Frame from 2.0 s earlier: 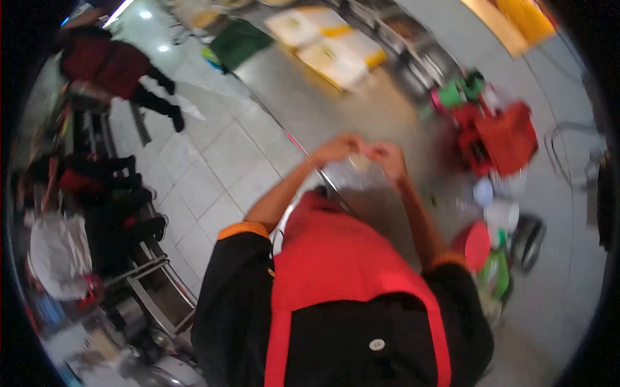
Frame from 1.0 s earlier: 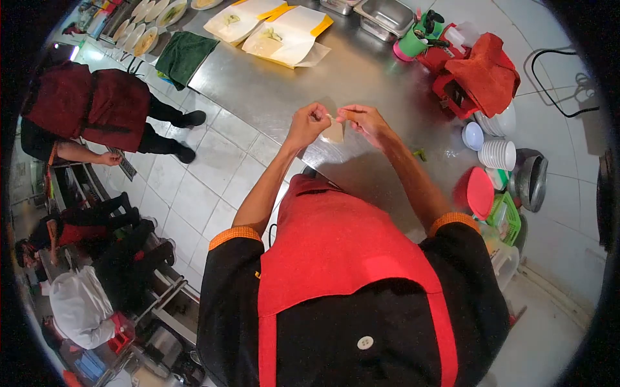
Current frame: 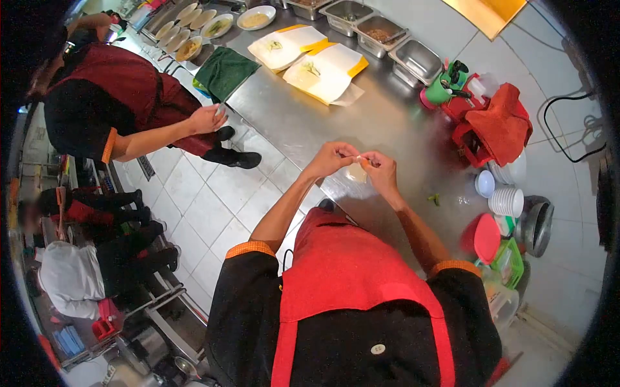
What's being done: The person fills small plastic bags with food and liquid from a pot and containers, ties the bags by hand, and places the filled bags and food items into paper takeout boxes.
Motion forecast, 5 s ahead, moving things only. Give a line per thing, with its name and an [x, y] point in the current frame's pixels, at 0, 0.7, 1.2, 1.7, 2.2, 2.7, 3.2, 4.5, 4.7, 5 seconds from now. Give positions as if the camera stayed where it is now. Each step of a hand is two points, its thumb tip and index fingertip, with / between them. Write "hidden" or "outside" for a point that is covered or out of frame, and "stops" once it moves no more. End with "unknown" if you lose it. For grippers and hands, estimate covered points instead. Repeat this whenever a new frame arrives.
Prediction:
small plastic bag of pale liquid: [356, 172] [357, 173] [356, 170] [333, 143] [270, 51] stops
left hand: [354, 158]/[357, 157] [359, 160]/[355, 159] [360, 169]/[359, 164] [324, 122]/[324, 118] [257, 46]/[260, 44] [338, 178]/[343, 169] [414, 291]/[414, 285] [431, 281]/[430, 277] [429, 279]/[429, 275] [429, 275]/[430, 271]
right hand: [362, 160]/[362, 158] [366, 164]/[366, 158] [364, 162]/[366, 161] [333, 123]/[334, 117] [330, 118]/[338, 113] [361, 309]/[377, 314] [436, 286]/[441, 284] [436, 288]/[437, 286] [435, 307]/[437, 301] [422, 319]/[425, 311]

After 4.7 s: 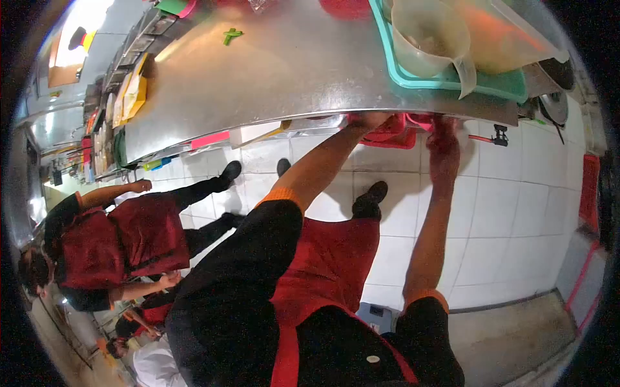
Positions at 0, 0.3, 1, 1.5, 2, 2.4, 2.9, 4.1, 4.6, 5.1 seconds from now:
red and orange sauce packets: hidden hidden [166, 150] [112, 112] [119, 109] stops
red and orange sauce packets: hidden [432, 163] [223, 116] [133, 93] stops
clear plastic sheet: [138, 84] [138, 84] [138, 84] [138, 84] [136, 87] [135, 89] [120, 113] stops
left hand: [404, 106]/[401, 102] [405, 103]/[403, 99] [142, 152]/[146, 152] [104, 116]/[103, 115] [105, 119]/[103, 119] [119, 111]/[118, 108] [111, 114]/[113, 112] [113, 104]/[113, 100] [116, 116]/[114, 110] [93, 121]/[92, 121]
right hand: [442, 130]/[437, 121] [436, 167]/[431, 150] [182, 134]/[184, 120] [115, 98]/[112, 88] [102, 103]/[102, 93] [126, 85]/[132, 82] [109, 116]/[115, 108] [118, 98]/[121, 96] [115, 134]/[110, 116] [205, 46]/[206, 31]

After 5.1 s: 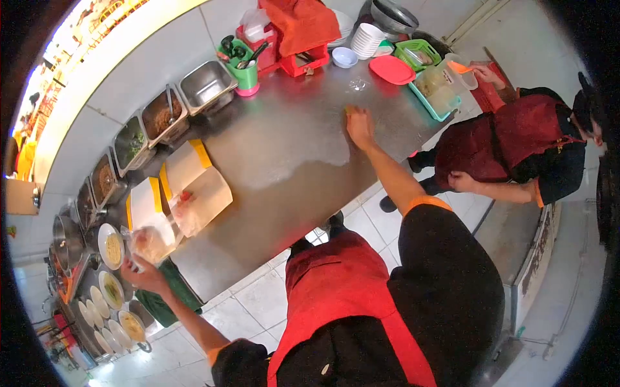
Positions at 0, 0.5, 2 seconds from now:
green vegetable scrap: [349, 111] [364, 85] hidden
left hand: [136, 252]/[128, 255] [357, 154]/[356, 149] [424, 275]/[419, 275]
right hand: [349, 118]/[349, 106] [365, 91]/[363, 84] [423, 278]/[410, 277]

